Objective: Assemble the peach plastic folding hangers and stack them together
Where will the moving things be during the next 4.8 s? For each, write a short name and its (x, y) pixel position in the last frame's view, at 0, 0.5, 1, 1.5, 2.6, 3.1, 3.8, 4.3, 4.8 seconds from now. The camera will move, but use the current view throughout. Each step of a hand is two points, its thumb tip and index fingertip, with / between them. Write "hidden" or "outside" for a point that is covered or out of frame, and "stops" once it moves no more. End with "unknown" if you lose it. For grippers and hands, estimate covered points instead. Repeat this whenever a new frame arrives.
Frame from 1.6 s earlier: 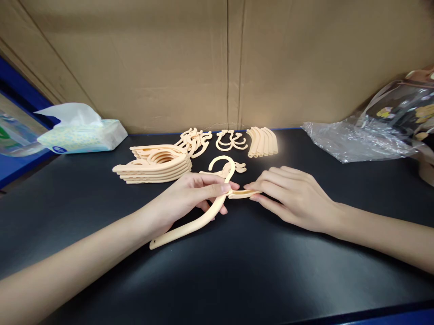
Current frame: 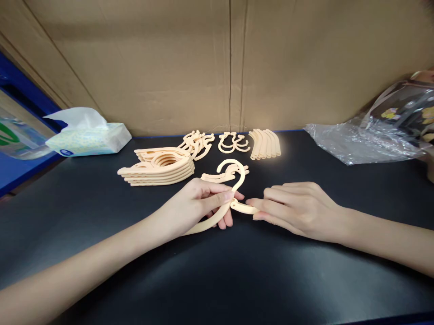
peach folding hanger with hook: (231, 201) (231, 204) (231, 213) (235, 216) (265, 203) (283, 194) (283, 194) (261, 178) (293, 172)
left hand: (239, 195)/(246, 205) (238, 199)/(232, 221) (247, 222)/(226, 221) (247, 225)/(227, 224) (245, 224)/(235, 219) (239, 207)/(245, 195) (222, 196)/(223, 180) (217, 191)/(216, 187) (216, 190)/(217, 187)
right hand: (257, 215)/(253, 206) (258, 215)/(256, 208) (253, 213)/(265, 200) (252, 217)/(256, 182) (266, 180)/(264, 183) (280, 166)/(267, 163) (270, 173)/(257, 173) (258, 204)/(247, 197) (267, 205)/(264, 211)

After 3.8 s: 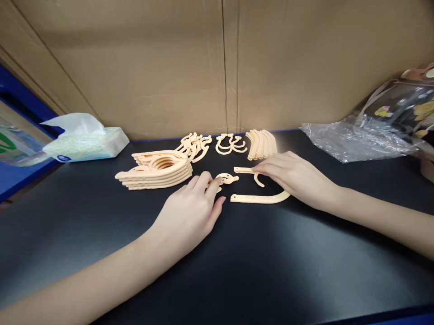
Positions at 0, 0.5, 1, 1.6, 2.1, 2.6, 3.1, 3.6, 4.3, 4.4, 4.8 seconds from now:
peach folding hanger with hook: (279, 193) (258, 178) (288, 172) (290, 172) (290, 168) (290, 170) (288, 173) stops
peach hanger end clip: (221, 182) (219, 183) (220, 182) (225, 179) (231, 195) (230, 212) (234, 215) (235, 217) (231, 218) (230, 217) (227, 217)
left hand: (220, 197)/(221, 182) (215, 193)/(214, 189) (214, 191)/(214, 189) (219, 188)/(220, 176) (230, 200)/(226, 203) (240, 219)/(225, 220) (238, 219)/(222, 224) (238, 218)/(221, 222) stops
right hand: (266, 173)/(254, 173) (255, 204)/(244, 197) (264, 205)/(261, 211) (264, 200)/(257, 199) (255, 203)/(258, 196) (255, 210)/(257, 203) (254, 217)/(253, 206) stops

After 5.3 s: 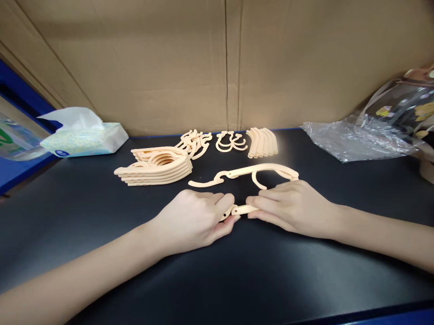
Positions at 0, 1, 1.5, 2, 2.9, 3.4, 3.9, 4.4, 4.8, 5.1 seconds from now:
peach folding hanger with hook: (286, 172) (284, 172) (283, 169) (276, 200) (274, 198) (274, 195) (272, 192) stops
peach hanger end clip: (226, 214) (226, 215) (223, 214) (222, 215) (233, 177) (236, 180) (242, 185) (247, 192) stops
left hand: (234, 213)/(219, 217) (234, 214)/(219, 219) (234, 214)/(227, 213) (230, 213)/(226, 214) (215, 194)/(233, 193) (209, 195)/(240, 190) (220, 211)/(247, 199) (234, 215)/(243, 210) stops
right hand: (252, 214)/(252, 206) (253, 213)/(251, 206) (256, 212)/(252, 199) (262, 178)/(257, 183) (265, 173)/(253, 171) (264, 174)/(254, 170) (267, 174)/(254, 169) (265, 173)/(257, 167) stops

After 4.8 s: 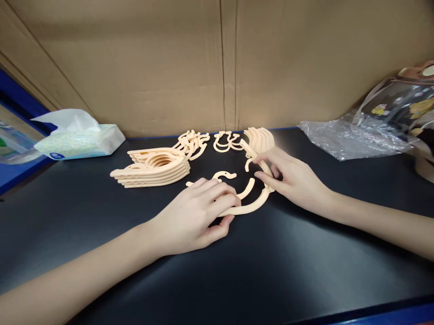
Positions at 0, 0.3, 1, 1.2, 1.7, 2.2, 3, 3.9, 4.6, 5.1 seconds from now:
peach folding hanger with hook: (267, 190) (267, 190) (267, 194) (266, 200) (258, 205) (249, 203) (222, 199) (211, 199) (209, 200) (207, 199)
peach hanger end clip: (244, 193) (246, 195) (238, 190) (235, 189) (229, 186) (226, 175) (225, 172) (224, 180) (224, 179) (221, 176)
peach hanger end clip: (217, 176) (217, 176) (217, 176) (217, 176) (217, 176) hidden hidden (275, 189) (285, 197) (274, 186)
left hand: (230, 214)/(238, 210) (229, 214)/(238, 211) (226, 209)/(241, 205) (224, 204)/(240, 198) (226, 196)/(218, 208) (223, 190)/(204, 199) (216, 184)/(211, 181) (212, 183)/(218, 182) (207, 182)/(213, 183) (205, 180)/(211, 180)
right hand: (260, 174)/(256, 167) (260, 174)/(255, 167) (258, 179)/(251, 172) (257, 182)/(248, 177) (257, 188)/(245, 184) (254, 216)/(240, 188) (250, 209)/(233, 179) (268, 172)/(257, 179) (264, 173)/(259, 178) (258, 180)/(259, 182)

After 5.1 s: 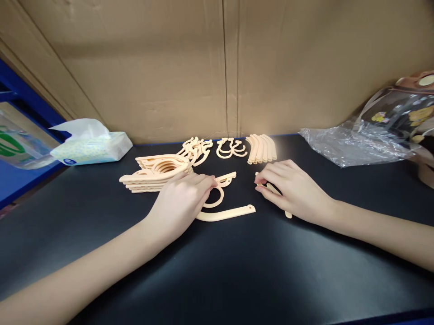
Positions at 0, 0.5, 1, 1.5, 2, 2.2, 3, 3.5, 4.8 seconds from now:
peach folding hanger with hook: (212, 204) (229, 209) (225, 212) (228, 208) (229, 208) (229, 208) (227, 207) (226, 206) (233, 200)
peach hanger end clip: (224, 182) (230, 181) stops
peach hanger end clip: (275, 192) (268, 192) (259, 191) (263, 185) (260, 188) (259, 188) (261, 190) (264, 189) (260, 195)
left hand: (210, 186)/(215, 186) (232, 206)/(233, 197) (236, 219)/(228, 218) (234, 214)/(228, 215) (235, 213)/(226, 213) (235, 212)/(227, 213) (233, 212)/(228, 209) (232, 210)/(227, 208) (234, 205)/(234, 208)
right hand: (260, 186)/(261, 188) (259, 194)/(252, 191) (260, 193)/(249, 191) (258, 190)/(255, 182) (256, 191)/(263, 191) (255, 192)/(261, 193) (257, 195)/(260, 194) (260, 192)/(266, 194) (253, 201)/(268, 206)

